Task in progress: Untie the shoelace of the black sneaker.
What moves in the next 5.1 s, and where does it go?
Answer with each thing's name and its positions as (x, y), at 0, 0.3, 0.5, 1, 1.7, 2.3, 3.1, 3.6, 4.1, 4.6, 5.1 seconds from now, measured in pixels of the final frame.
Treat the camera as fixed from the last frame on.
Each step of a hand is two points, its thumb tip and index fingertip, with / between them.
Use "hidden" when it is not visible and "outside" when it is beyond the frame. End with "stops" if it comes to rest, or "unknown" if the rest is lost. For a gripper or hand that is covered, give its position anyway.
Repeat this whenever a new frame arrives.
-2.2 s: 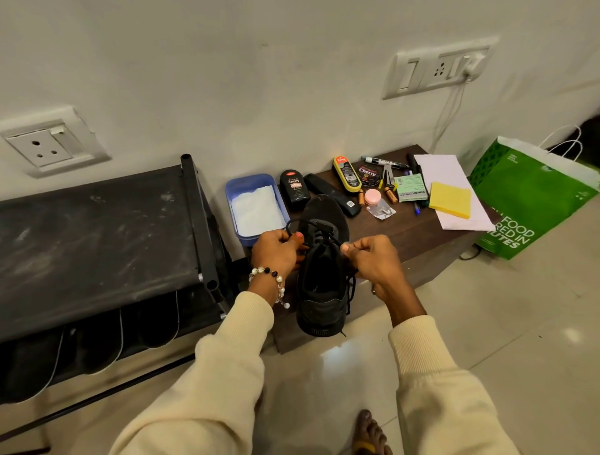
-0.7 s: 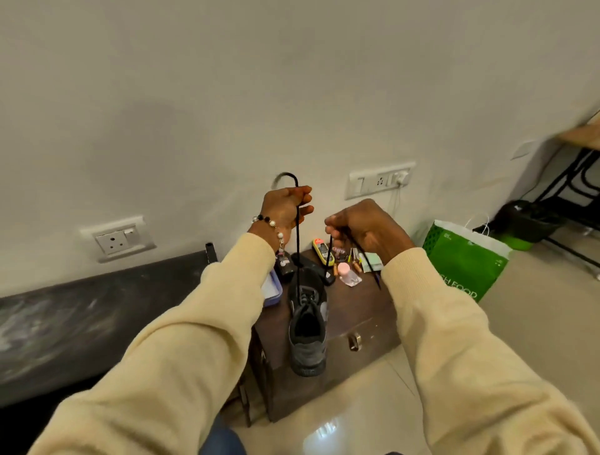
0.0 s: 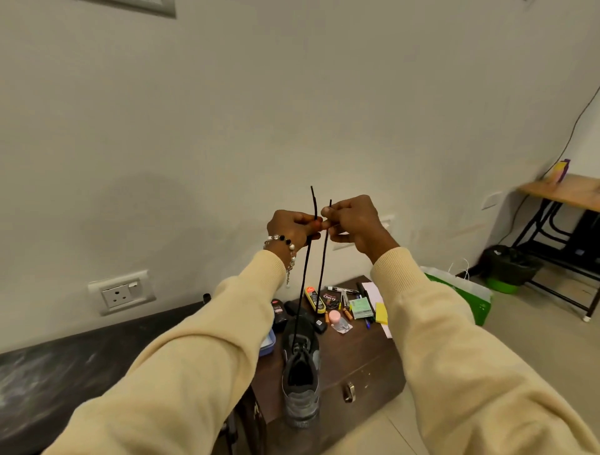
left hand: (321, 225)/(318, 222) (324, 225)/(323, 221) (325, 235)/(327, 230) (304, 274)/(307, 267) (311, 263)/(311, 258) (293, 256)/(300, 249) (301, 254)/(303, 250) (302, 258)/(305, 252) (269, 275)/(274, 270) (300, 321)/(307, 322) (290, 342)/(279, 346)
right hand: (324, 211)/(326, 214) (318, 210)/(321, 207) (323, 208)/(324, 212) (363, 263)/(366, 263) (316, 303)/(313, 303) (301, 302)/(296, 301) (311, 265)/(317, 240) (320, 291)/(314, 290) (303, 294)/(298, 300) (313, 292)/(311, 302) (311, 346)/(304, 351)

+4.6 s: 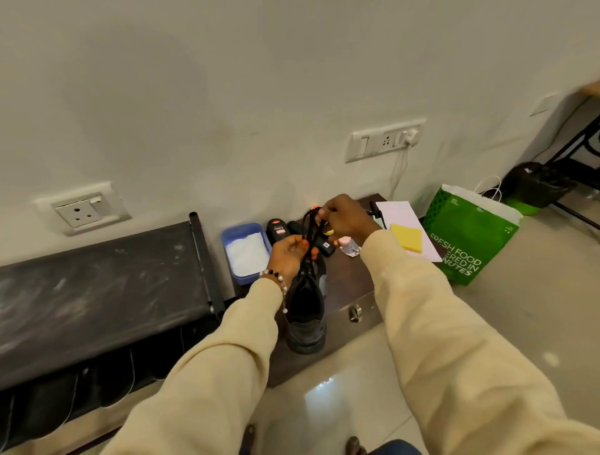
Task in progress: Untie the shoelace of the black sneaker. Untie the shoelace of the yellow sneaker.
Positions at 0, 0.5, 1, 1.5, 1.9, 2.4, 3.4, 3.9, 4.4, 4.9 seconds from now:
black sneaker with black laces: (306, 298) (304, 296) (302, 296) (300, 292) (302, 292) (303, 293) outside outside outside outside
left hand: (305, 247)/(314, 249) (293, 270)/(280, 273) (286, 287)/(274, 275) (287, 295)/(282, 293) (293, 298)/(281, 301) (289, 298)/(280, 296) outside outside outside outside
right hand: (323, 213)/(320, 225) (317, 274)/(309, 280) (310, 294)/(313, 290) (313, 289)/(318, 282) (310, 296)/(323, 295) (306, 303)/(322, 298) outside outside outside outside

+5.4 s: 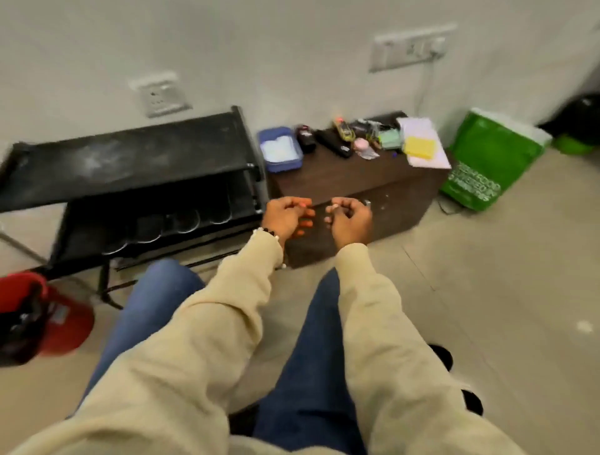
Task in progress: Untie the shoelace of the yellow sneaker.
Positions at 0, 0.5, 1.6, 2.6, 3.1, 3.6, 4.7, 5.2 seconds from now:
yellow and grey sneaker with black laces: hidden outside outside outside (62, 220) (290, 164) (309, 171) (309, 171)
left hand: (302, 208)/(313, 205) outside/(1, 323) outside outside (118, 220)/(103, 214) (301, 171)/(292, 170) (307, 160)/(310, 157) (299, 158)/(304, 156)
right hand: (337, 210)/(331, 203) (42, 271)/(27, 276) outside outside/(5, 353) (143, 219)/(158, 218) (313, 181)/(322, 187) (326, 159)/(324, 157) (323, 158)/(323, 157)

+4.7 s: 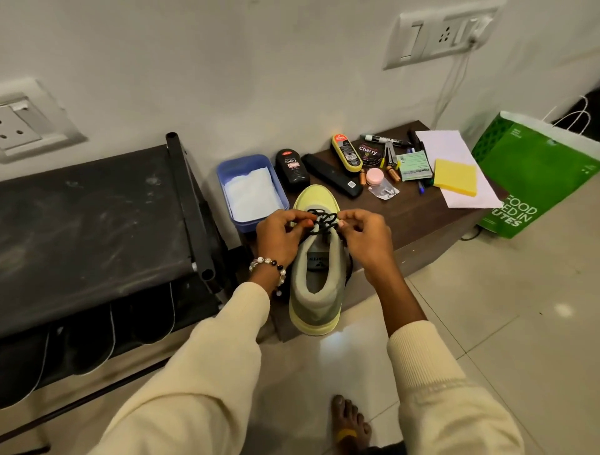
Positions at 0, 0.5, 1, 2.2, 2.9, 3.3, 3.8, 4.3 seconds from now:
left hand: (309, 222)/(313, 215) (295, 218)/(302, 212) (308, 218)/(307, 215) (303, 215)/(296, 214) (303, 217)/(309, 218) (310, 225)/(312, 220) (306, 215)/(305, 212) (314, 211)/(304, 215)
right hand: (341, 222)/(337, 216) (334, 217)/(335, 216) (333, 221)/(325, 221) (341, 224)/(346, 225) (342, 223)/(337, 229) (336, 229)/(331, 226) (333, 221)/(335, 219) (335, 219)/(339, 229)

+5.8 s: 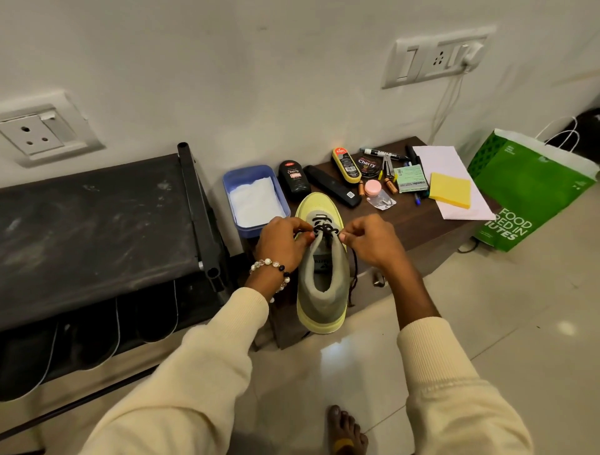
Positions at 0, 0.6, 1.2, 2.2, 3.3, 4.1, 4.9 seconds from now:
yellow and grey sneaker with black laces: (322, 262) (321, 262) (328, 262) (323, 259) (343, 308) (340, 285) (335, 269)
left hand: (313, 232)/(310, 224) (294, 236)/(286, 245) (317, 232)/(310, 245) (289, 230)/(296, 239) outside outside (395, 16)/(391, 37)
right hand: (341, 232)/(341, 238) (354, 236)/(359, 245) (335, 233)/(347, 238) (366, 235)/(363, 240) outside outside (367, 140)/(366, 134)

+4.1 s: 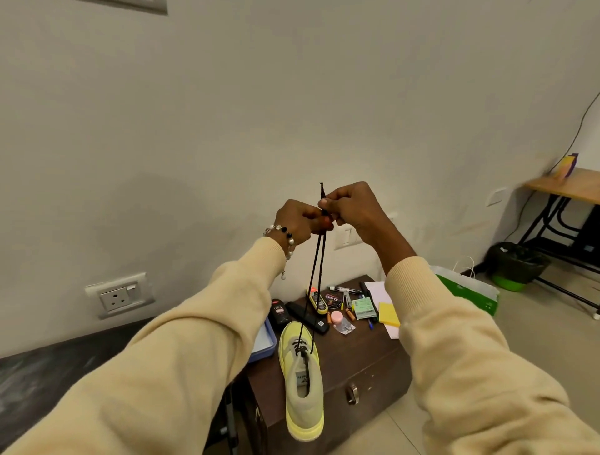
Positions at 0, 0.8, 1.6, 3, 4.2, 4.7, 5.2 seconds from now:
left hand: (328, 221)/(328, 220) (317, 253)/(318, 258) (286, 309)/(283, 317) (305, 374)/(293, 378) (293, 376)/(284, 380) (296, 382)/(293, 382) (300, 370)/(281, 370)
right hand: (322, 202)/(322, 206) (315, 298)/(315, 295) (313, 292)/(313, 299) (310, 368)/(309, 364) (300, 374)/(316, 369) (301, 368)/(315, 362) (304, 379)/(314, 363)

